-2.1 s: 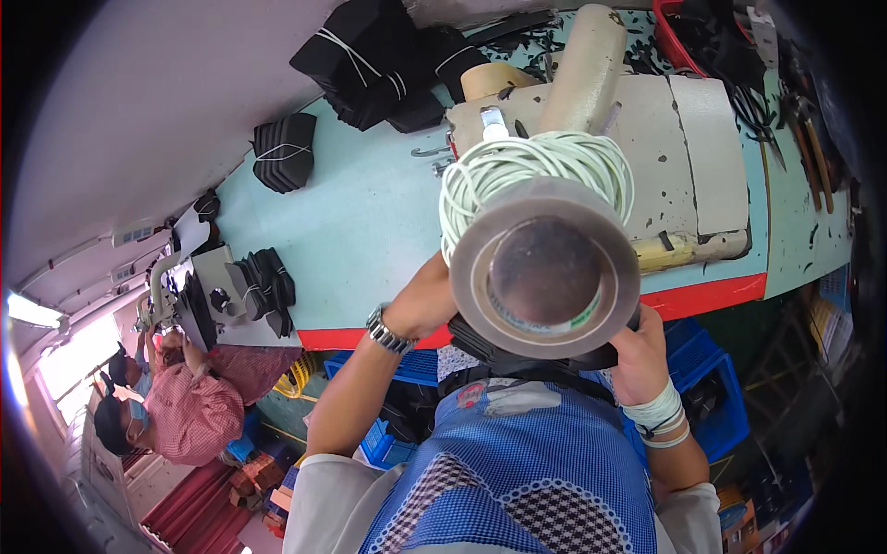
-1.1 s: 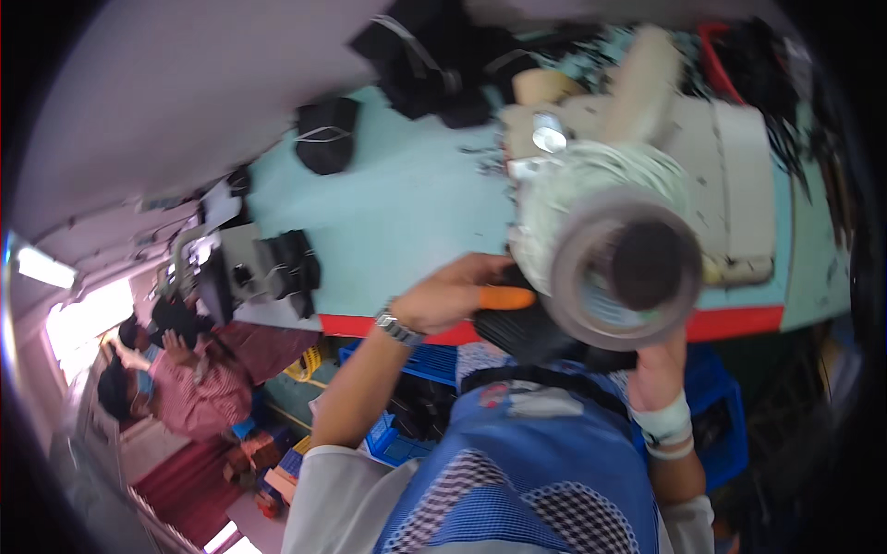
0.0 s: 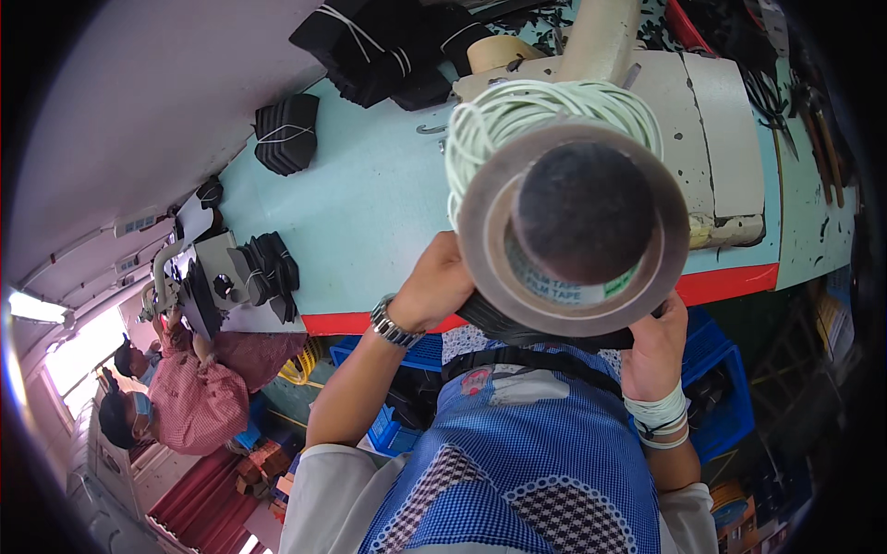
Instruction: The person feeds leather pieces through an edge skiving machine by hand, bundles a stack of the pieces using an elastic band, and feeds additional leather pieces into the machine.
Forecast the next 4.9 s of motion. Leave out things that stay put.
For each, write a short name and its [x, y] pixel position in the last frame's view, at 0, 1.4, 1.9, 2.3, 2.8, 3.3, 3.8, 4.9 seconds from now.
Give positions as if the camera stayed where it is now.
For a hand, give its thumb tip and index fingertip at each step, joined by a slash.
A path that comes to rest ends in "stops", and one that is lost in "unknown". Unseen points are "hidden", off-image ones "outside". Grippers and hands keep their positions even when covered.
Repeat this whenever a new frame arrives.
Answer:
stack of black leather pieces: [561, 339] [624, 308] [626, 280] [620, 270] [609, 273] [653, 298] [507, 325] [500, 341]
left hand: [499, 263]/[511, 252] [484, 257]/[495, 250] [488, 248]/[501, 231] [492, 244]/[503, 261] [493, 270]/[515, 263] [565, 326]/[571, 300] [443, 361]/[517, 325] [436, 364]/[486, 318]
right hand: [614, 290]/[614, 265] [624, 291]/[632, 259] [637, 291]/[643, 260] [640, 290]/[646, 258] [634, 288]/[637, 256] [637, 335]/[659, 298] [464, 417]/[490, 403] [524, 396]/[523, 367]

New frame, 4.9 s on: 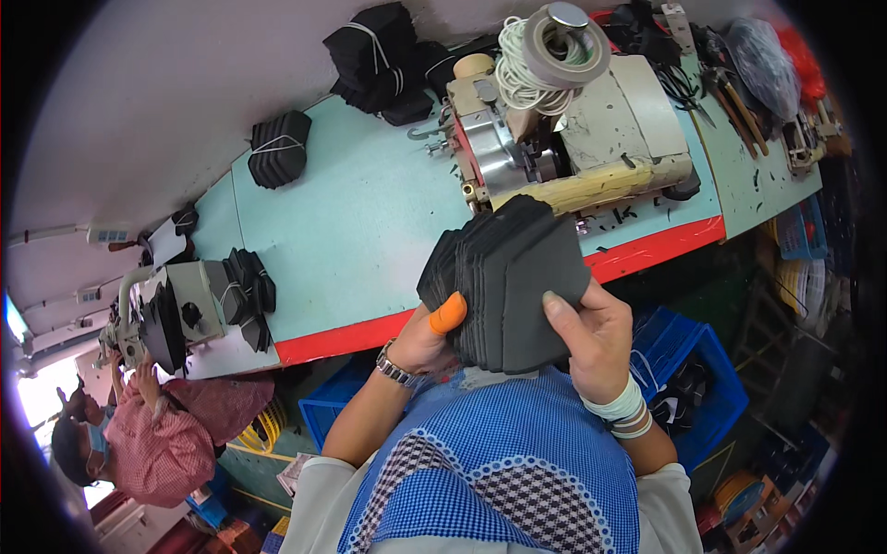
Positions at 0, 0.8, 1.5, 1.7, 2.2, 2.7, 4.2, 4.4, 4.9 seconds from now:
stack of black leather pieces: [506, 284] [449, 270] [467, 258] [467, 258] [467, 258] [467, 258] [467, 258] [452, 258] [423, 258]
single black leather piece: hidden hidden [516, 252] [539, 241] [539, 235] [562, 234] hidden [623, 117] [634, 128]
left hand: [453, 301]/[487, 271] [441, 274]/[420, 249] [471, 269]/[493, 250] [485, 217]/[485, 169] [493, 192]/[482, 206] [508, 189]/[497, 198] [455, 242]/[455, 208] [410, 286]/[382, 268] [418, 287]/[390, 269]
right hand: [548, 306]/[538, 281] [513, 294]/[515, 286] [534, 285]/[520, 248] [574, 278]/[563, 249] [562, 224]/[550, 229] [595, 224]/[596, 216] [593, 163]/[580, 146] [629, 135]/[628, 127] [542, 284]/[546, 280]

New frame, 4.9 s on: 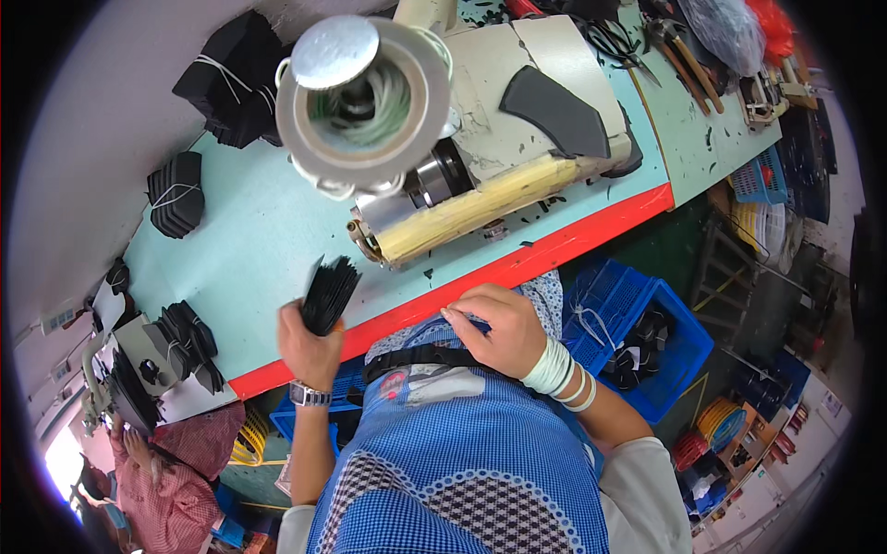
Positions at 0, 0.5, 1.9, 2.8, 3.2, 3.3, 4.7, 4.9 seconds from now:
stack of black leather pieces: [330, 294] [340, 289] hidden hidden hidden hidden hidden [377, 322]
left hand: [337, 312]/[306, 301] [335, 289]/[302, 261] [357, 232]/[353, 229] [375, 292]/[367, 257] [385, 308]/[376, 267] [388, 310]/[377, 268] [379, 347]/[361, 314] [376, 354]/[362, 325]
right hand: [453, 312]/[458, 306] [460, 321]/[464, 316] [476, 200]/[462, 164] [492, 201]/[479, 189] [481, 184]/[476, 161] [469, 201]/[459, 166] [549, 128]/[561, 95] [502, 219]/[525, 163]

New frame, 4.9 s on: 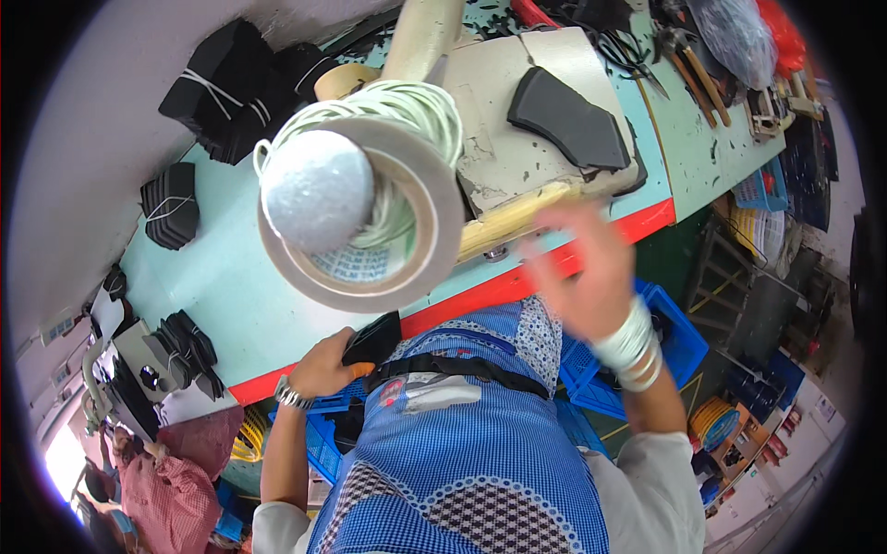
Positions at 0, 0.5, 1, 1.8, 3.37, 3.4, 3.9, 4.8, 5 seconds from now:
stack of black leather pieces: [374, 339] [441, 363] [405, 311] [354, 340] [339, 337] [338, 338] [375, 361] [443, 398] [362, 336]
left hand: [374, 369]/[359, 338] [436, 387]/[425, 319] [383, 276]/[382, 275] [388, 256]/[381, 194] [367, 275]/[366, 210] [371, 278]/[366, 208] [377, 288]/[374, 212] [403, 353]/[422, 336] [371, 295]/[389, 240]
right hand: [501, 255]/[527, 196] [492, 317]/[477, 298] [478, 317]/[481, 289] [489, 227]/[480, 217] [477, 206]/[463, 166] [468, 205]/[450, 164] [474, 234]/[461, 218] [556, 138]/[568, 90] [568, 154]/[588, 124]

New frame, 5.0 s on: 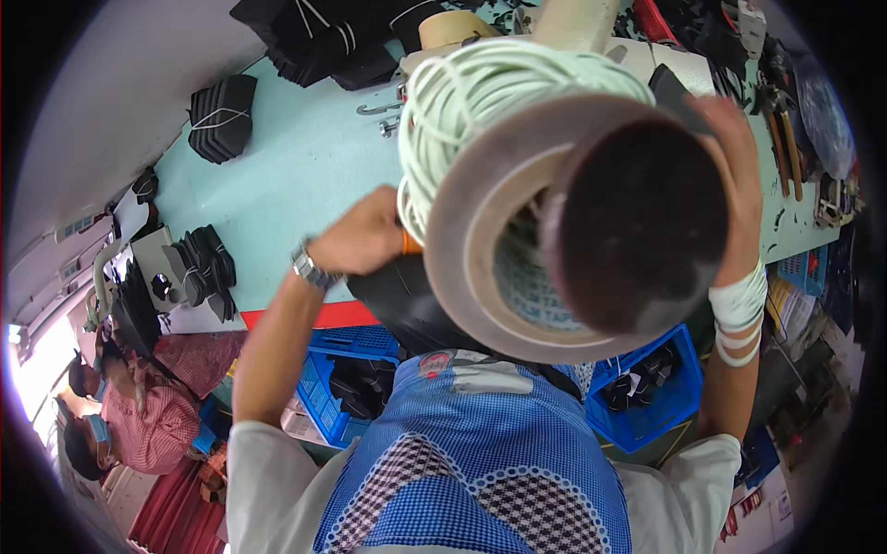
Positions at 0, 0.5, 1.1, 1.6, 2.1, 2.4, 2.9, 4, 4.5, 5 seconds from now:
stack of black leather pieces: [409, 302] [395, 285] hidden hidden hidden hidden hidden [700, 119] [681, 156] [691, 350]
second stack of black leather pieces: hidden hidden hidden hidden hidden hidden hidden hidden [745, 186] [675, 173]
left hand: [431, 263]/[463, 209] [436, 242]/[471, 213] [439, 226]/[455, 166] [421, 232]/[430, 166] [424, 244]/[439, 166] [434, 244]/[445, 159] [430, 234]/[436, 172] [565, 353]/[565, 335] [680, 130]/[664, 117] [660, 369]/[663, 286]
right hand: [668, 181]/[700, 162] [584, 257]/[581, 236] [565, 236]/[548, 212] [541, 233]/[537, 172] [585, 232]/[574, 201] [565, 245]/[556, 228] [676, 203]/[681, 172] [723, 179]/[738, 163] [711, 168]/[690, 181] [671, 181]/[662, 175]

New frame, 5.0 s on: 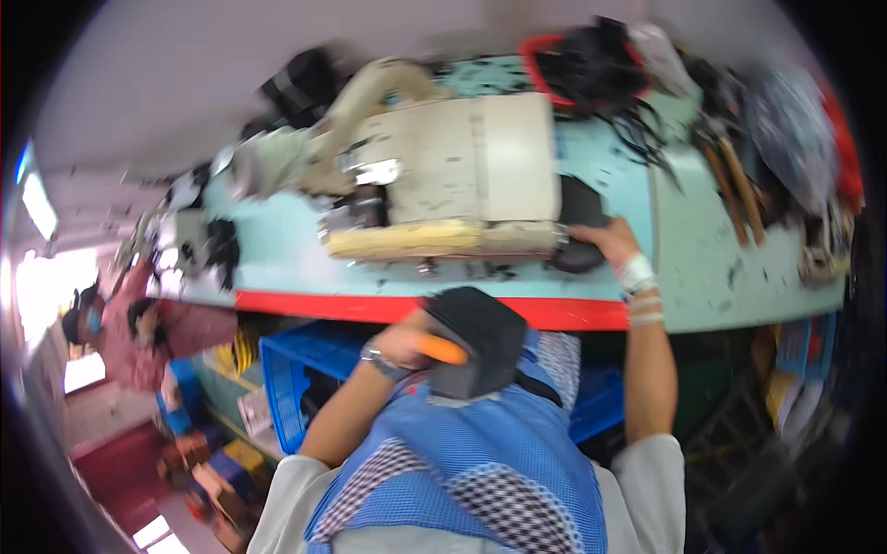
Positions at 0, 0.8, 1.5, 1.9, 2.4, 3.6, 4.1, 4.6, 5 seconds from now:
stack of black leather pieces: [474, 339] [254, 303] [235, 277] [217, 314] [206, 302] [213, 228] [174, 283] [213, 281] [175, 312]
white elastic band: hidden hidden hidden hidden hidden [216, 282] [191, 296] [216, 280] [205, 303]
left hand: [456, 361]/[488, 296] [241, 265]/[282, 243] [237, 284]/[260, 248] [233, 279]/[255, 277] [208, 279]/[234, 248] [210, 295]/[213, 291] [180, 277]/[218, 268] [207, 283]/[231, 267] [185, 341]/[217, 287]
right hand: [576, 231]/[580, 230] [288, 308]/[237, 256] [248, 283]/[266, 267] [235, 338]/[258, 300] [221, 311]/[251, 292] [212, 243]/[237, 205] [185, 301]/[201, 284] [236, 291]/[236, 284] [202, 258]/[215, 264]

